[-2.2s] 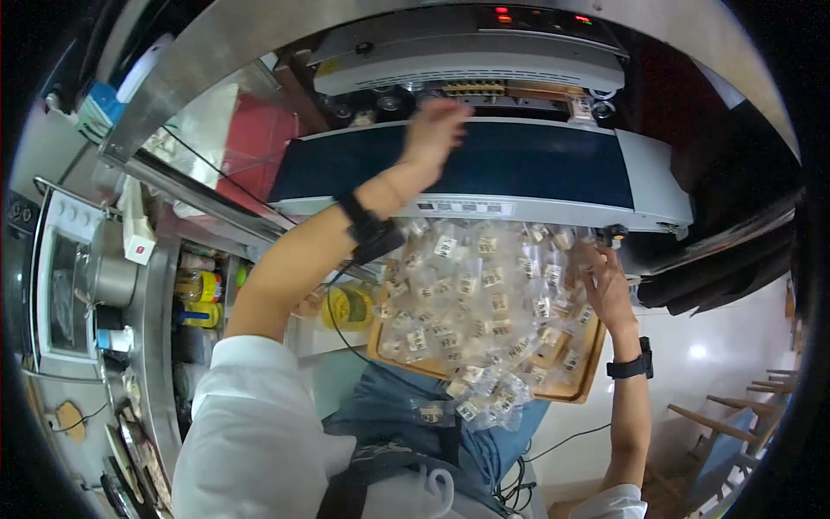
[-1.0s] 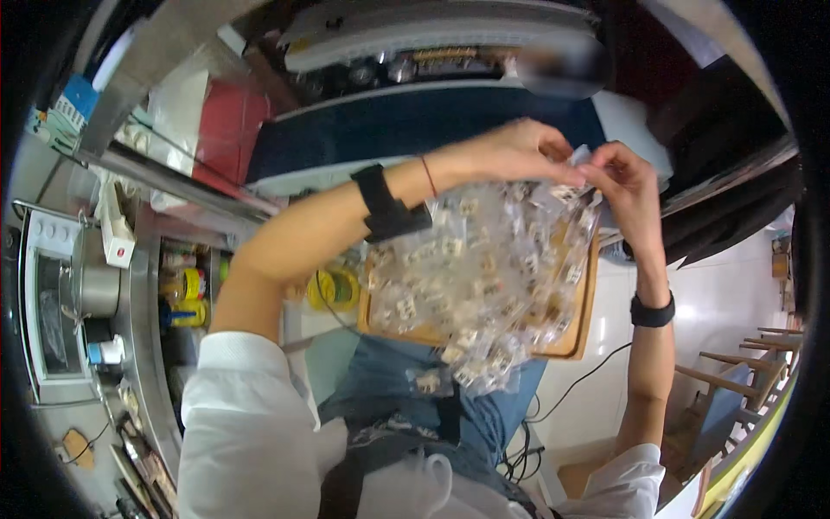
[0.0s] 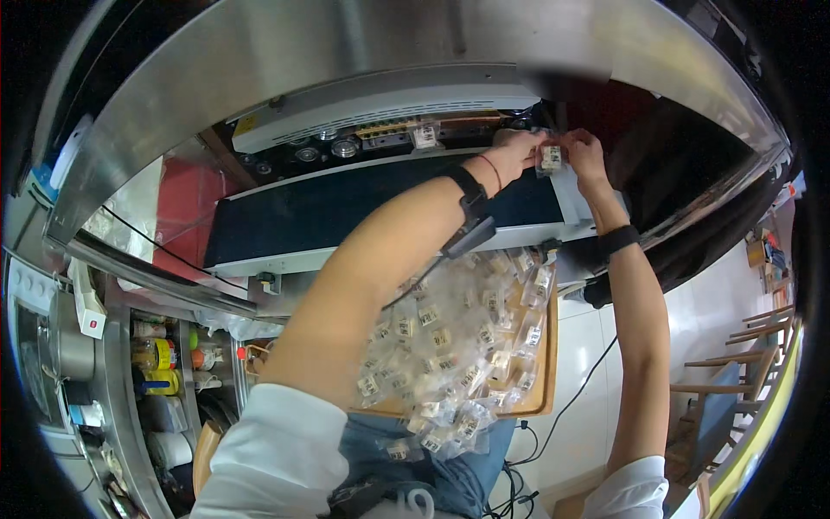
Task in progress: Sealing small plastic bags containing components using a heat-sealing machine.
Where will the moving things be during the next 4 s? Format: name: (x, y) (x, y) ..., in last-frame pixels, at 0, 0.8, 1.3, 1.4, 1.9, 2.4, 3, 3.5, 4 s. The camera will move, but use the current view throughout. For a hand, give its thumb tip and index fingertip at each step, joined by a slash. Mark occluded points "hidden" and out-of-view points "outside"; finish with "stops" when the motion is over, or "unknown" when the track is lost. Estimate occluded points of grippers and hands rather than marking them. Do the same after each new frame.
small clear bag with label: (550, 157) (513, 126) (508, 142) stops
small clear bag with label: hidden hidden (548, 281) (549, 283) (568, 250) (563, 206) (540, 164) (562, 147) (513, 127)
left hand: (544, 133)/(546, 139) (529, 131)/(527, 132) (514, 134)/(496, 133) (505, 143)/(484, 136) (562, 259)/(558, 244) (574, 204)/(574, 200) (545, 133)/(548, 140) (559, 134)/(563, 140) (524, 125)/(525, 126)
right hand: (563, 137)/(559, 140) (590, 180)/(589, 178) (550, 285)/(561, 270) (550, 287)/(560, 275) (578, 237)/(585, 236) (581, 194)/(580, 191) (562, 146)/(569, 137) (571, 125)/(571, 121) (579, 165)/(584, 151)

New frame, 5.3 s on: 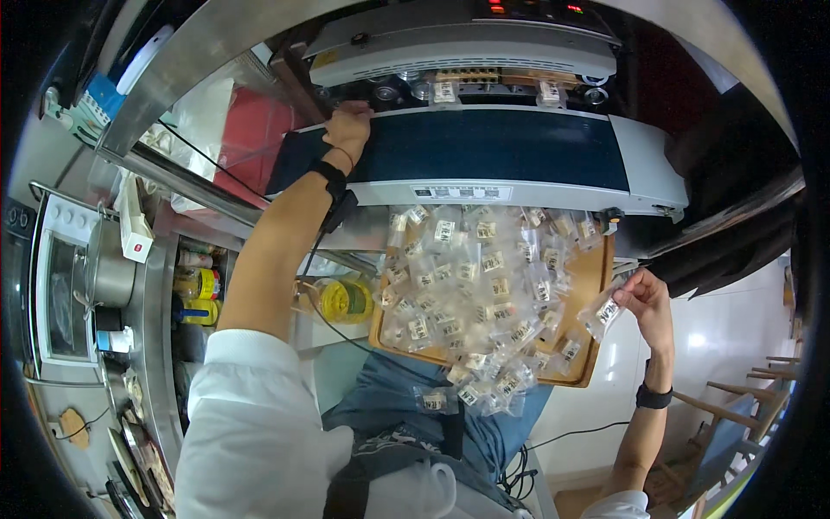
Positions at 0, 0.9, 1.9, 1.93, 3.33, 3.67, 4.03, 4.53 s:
small clear bag with label: (604, 313) (614, 128) (580, 82) (579, 81) (464, 79) stops
small clear bag with label: hidden hidden hidden hidden (609, 241) (623, 179) (623, 158) (619, 128)
left hand: (371, 113)/(360, 109) (615, 114)/(621, 121) (597, 95)/(597, 97) (590, 91)/(589, 94) (421, 129)/(419, 123) (610, 204)/(612, 189) (621, 165)/(614, 156) (613, 106)/(616, 114)
right hand: (618, 292)/(627, 290) (624, 116)/(621, 117) (630, 111)/(635, 106) (632, 120)/(636, 114) (603, 243)/(604, 238) (628, 173)/(619, 168) (630, 143)/(629, 147) (627, 116)/(625, 118)

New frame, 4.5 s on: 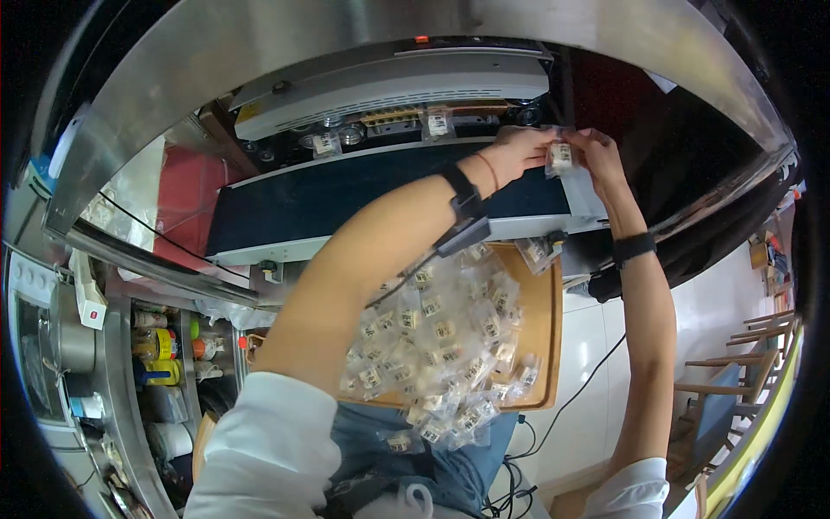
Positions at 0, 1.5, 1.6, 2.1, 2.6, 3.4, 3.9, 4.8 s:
small clear bag with label: (438, 125) (438, 125) (438, 125) (438, 125) (438, 125) (438, 125) (311, 149) (298, 156)
small clear bag with label: (559, 157) (495, 130) stops
small clear bag with label: (537, 253) (545, 269) (551, 261) (551, 196) (561, 171) (518, 118) (392, 133) (392, 133)
left hand: (554, 129)/(557, 137) (516, 216)/(520, 205) (531, 249)/(526, 220) (566, 191)/(571, 206) (561, 144)/(561, 146) (524, 116)/(523, 118) (322, 144)/(296, 142) (299, 148)/(287, 162)
right hand: (569, 137)/(568, 139) (548, 270)/(552, 265) (564, 252)/(561, 250) (569, 178)/(566, 173) (570, 144)/(577, 152) (566, 149)/(569, 145) (556, 295)/(557, 291) (523, 291)/(530, 284)

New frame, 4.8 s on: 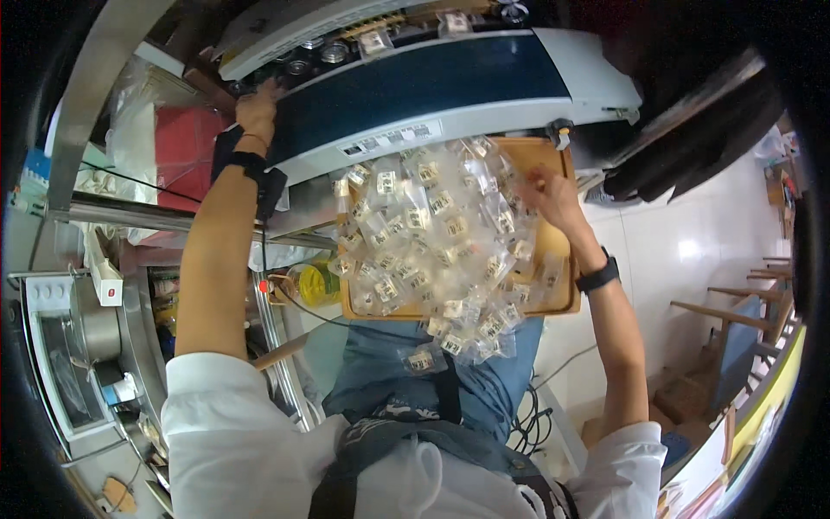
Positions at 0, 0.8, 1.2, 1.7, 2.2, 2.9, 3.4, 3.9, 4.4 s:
small clear bag with label: (376, 43) (376, 43) (376, 43) (376, 43) (376, 43) (280, 79) (350, 87) (451, 122) (539, 167)
small clear bag with label: (525, 192) (513, 147) (517, 23) (536, 16) (498, 0) (315, 33) stops
left hand: (273, 85)/(264, 101) (526, 168)/(510, 128) (542, 37)/(540, 38) (524, 1)/(535, 12) (518, 8)/(520, 11) (307, 73)/(276, 86) (361, 101)/(341, 99) (516, 227)/(517, 207) (450, 193)/(446, 175)
right hand: (526, 180)/(533, 173) (530, 139)/(541, 138) (544, 25)/(542, 31) (546, 4)/(540, 4) (552, 12)/(555, 12) (577, 239)/(577, 235) (577, 264)/(579, 258) (531, 207)/(520, 189) (569, 221)/(572, 198)

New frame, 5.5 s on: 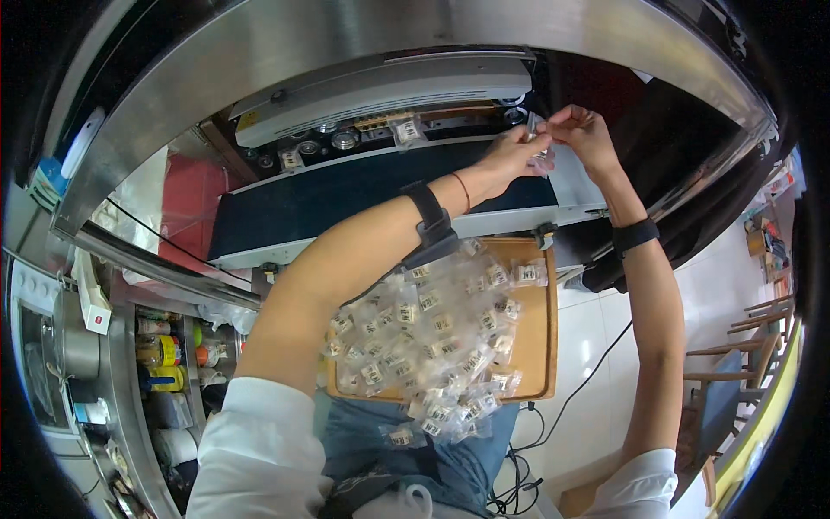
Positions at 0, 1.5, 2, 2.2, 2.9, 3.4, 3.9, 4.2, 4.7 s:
small clear bag with label: (539, 151) (546, 148) (544, 133) (526, 116) (520, 122) (504, 123) (480, 128) stops
small clear bag with label: hidden hidden hidden hidden (490, 319) (487, 314) (531, 230) (543, 178) (545, 128)
left hand: (549, 135)/(549, 142) (542, 125)/(542, 127) (546, 118)/(551, 127) (538, 118)/(544, 123) (520, 115)/(520, 114) (502, 115)/(502, 113) (544, 220)/(540, 214) (546, 162)/(545, 165) (533, 112)/(543, 120)
right hand: (548, 126)/(551, 123) (552, 128)/(551, 130) (549, 106)/(546, 108) (531, 101)/(532, 104) (551, 309)/(553, 304) (489, 308)/(494, 294) (554, 203)/(550, 203) (562, 151)/(555, 156) (552, 108)/(557, 113)

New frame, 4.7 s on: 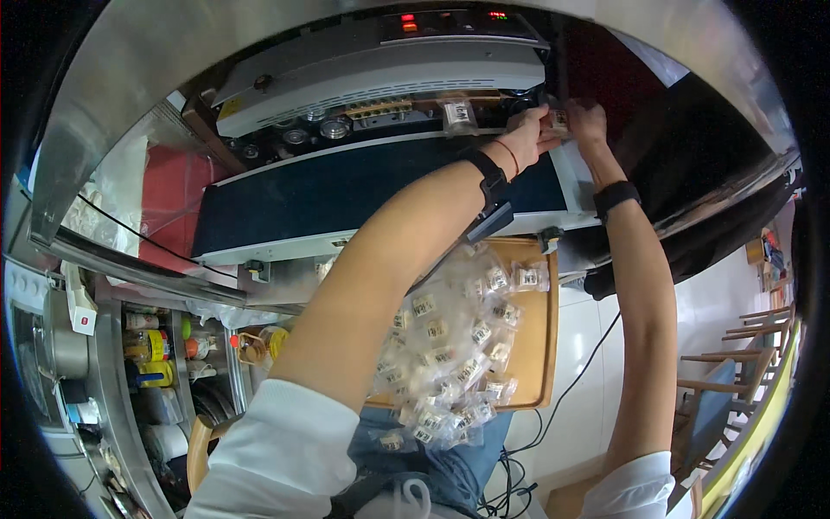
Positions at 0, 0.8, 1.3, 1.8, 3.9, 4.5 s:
small clear bag with label: (556, 122) (524, 103) (500, 102) (400, 124) stops
small clear bag with label: (508, 313) (508, 313) (496, 307) (522, 311) (532, 108) hidden
left hand: (546, 105)/(555, 114) (533, 105)/(535, 108) (507, 100)/(504, 100) (534, 253)/(536, 241) (543, 109)/(550, 112) (512, 102)/(512, 105)
right hand: (565, 102)/(569, 107) (543, 312)/(546, 303) (509, 309)/(527, 292) (532, 313)/(546, 303) (552, 98)/(545, 100) (527, 348)/(531, 335)

